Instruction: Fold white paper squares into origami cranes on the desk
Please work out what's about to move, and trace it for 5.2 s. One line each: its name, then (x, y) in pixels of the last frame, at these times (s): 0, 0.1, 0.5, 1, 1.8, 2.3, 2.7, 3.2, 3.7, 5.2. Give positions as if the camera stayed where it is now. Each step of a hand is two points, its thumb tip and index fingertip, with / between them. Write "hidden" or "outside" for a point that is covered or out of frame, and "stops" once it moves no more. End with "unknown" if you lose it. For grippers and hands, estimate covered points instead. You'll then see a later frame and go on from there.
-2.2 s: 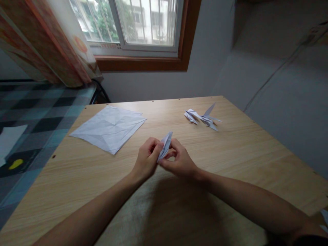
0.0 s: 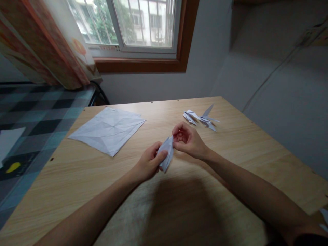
white origami crane: (166, 153) (166, 153) (164, 149) (166, 150) (162, 147) stops
left hand: (169, 151)/(166, 154) (168, 151)/(166, 154) (165, 147)/(163, 153) (167, 150)/(164, 153) (167, 149)/(161, 149) (168, 151)/(161, 152) (167, 150)/(161, 151) (166, 150)/(160, 151) (167, 152)/(162, 153) (168, 153)/(162, 153)
right hand: (171, 146)/(175, 136) (171, 146)/(174, 134) (172, 143)/(173, 132) (175, 144)/(171, 146) (168, 144)/(170, 142) (167, 143)/(171, 135) (164, 146)/(168, 138) (169, 139)/(171, 139) (172, 141)/(173, 140) (168, 148)/(174, 143)

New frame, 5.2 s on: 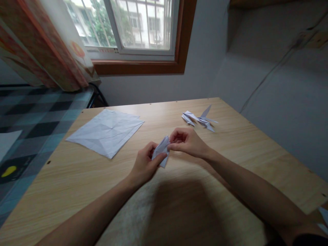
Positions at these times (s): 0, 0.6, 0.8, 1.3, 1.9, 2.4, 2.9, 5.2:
white origami crane: (161, 150) (162, 150) (163, 152) (162, 150) (162, 156) (162, 154) (162, 140) (188, 114)
left hand: (167, 154)/(160, 155) (166, 154)/(161, 153) (167, 155)/(162, 156) (169, 162)/(162, 159) (160, 155)/(159, 163) (165, 159)/(162, 162) (153, 143)/(142, 147) (106, 142)/(111, 137)
right hand: (167, 149)/(172, 144) (163, 147)/(169, 146) (161, 150)/(167, 147) (164, 158)/(165, 148) (161, 164)/(165, 156) (160, 158)/(166, 159) (174, 135)/(180, 132) (191, 128)/(196, 122)

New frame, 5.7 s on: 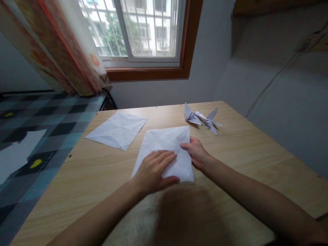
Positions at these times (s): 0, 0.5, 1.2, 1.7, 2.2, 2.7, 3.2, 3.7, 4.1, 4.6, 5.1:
creased white paper square: (165, 152) (174, 133) (172, 150) (171, 148) (173, 149) (168, 149) (163, 144) (162, 145) (163, 146) (158, 130) (167, 149)
left hand: (181, 181)/(180, 159) (153, 137)/(152, 127) (151, 161)/(152, 166) (165, 153)/(167, 140) (163, 157)/(160, 141) (178, 174)/(176, 163) (172, 157)/(167, 162) (166, 157)/(176, 150) (172, 161)/(174, 150) (163, 139)/(162, 139) (156, 144)/(149, 129)
right hand: (176, 146)/(177, 138) (199, 134)/(197, 134) (196, 158)/(193, 159) (175, 151)/(170, 136) (189, 161)/(184, 144) (189, 165)/(187, 166) (185, 155)/(182, 153) (188, 158)/(182, 159) (188, 157)/(189, 161) (185, 160)/(180, 161) (183, 159)/(176, 161)

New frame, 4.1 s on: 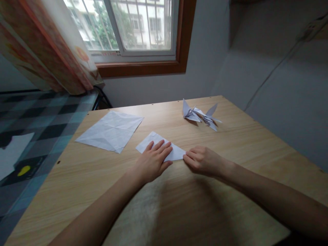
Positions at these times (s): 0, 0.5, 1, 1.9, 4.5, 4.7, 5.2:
creased white paper square: (160, 147) (153, 131) (165, 151) (166, 148) (165, 143) (170, 144) (167, 148)
left hand: (171, 161)/(172, 150) (160, 140)/(159, 140) (153, 145)/(145, 129) (163, 156)/(169, 146) unknown
right hand: (187, 157)/(188, 161) (185, 161)/(180, 162) (182, 160)/(174, 162) (182, 154)/(175, 152) (164, 148)/(163, 137) (168, 147)/(169, 137) (179, 142)/(169, 142)

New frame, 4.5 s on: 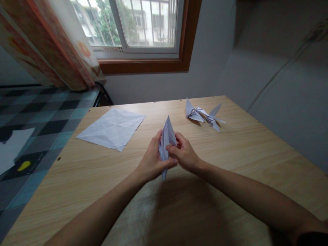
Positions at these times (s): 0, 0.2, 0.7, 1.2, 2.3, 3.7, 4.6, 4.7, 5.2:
creased white paper square: (167, 142) (172, 143) (169, 148) (169, 151) (169, 144) (170, 148) (172, 149) stops
right hand: (167, 147)/(166, 136) (170, 146)/(171, 136) (181, 142)/(171, 142) (165, 158)/(162, 136) (178, 155)/(181, 156) (178, 152)/(179, 153) (185, 146)/(180, 144) (185, 145)/(181, 142) (185, 149)/(178, 153)

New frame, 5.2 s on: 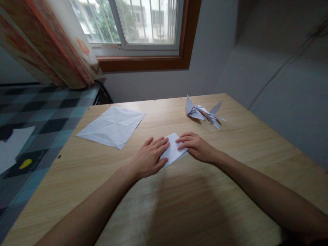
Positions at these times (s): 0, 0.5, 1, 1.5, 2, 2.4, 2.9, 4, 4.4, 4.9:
creased white paper square: (173, 148) (172, 149) (173, 148) (170, 149) (171, 146) (172, 146) (170, 144) (170, 142) (170, 142) (168, 144)
left hand: (166, 160)/(170, 145) (170, 162)/(171, 146) (173, 165)/(171, 141) (161, 156)/(167, 141) (168, 157)/(164, 153) (165, 153)/(161, 156) (162, 151)/(161, 152) (163, 152)/(168, 148) (163, 151)/(167, 148) (163, 148)/(158, 150)
right hand: (185, 147)/(178, 151) (177, 151)/(173, 152) (179, 156)/(177, 138) (181, 160)/(184, 159) (178, 167)/(180, 149) (175, 164)/(176, 153) (178, 152)/(176, 155) (172, 158)/(167, 152) (178, 154)/(173, 154) (176, 150)/(181, 153)

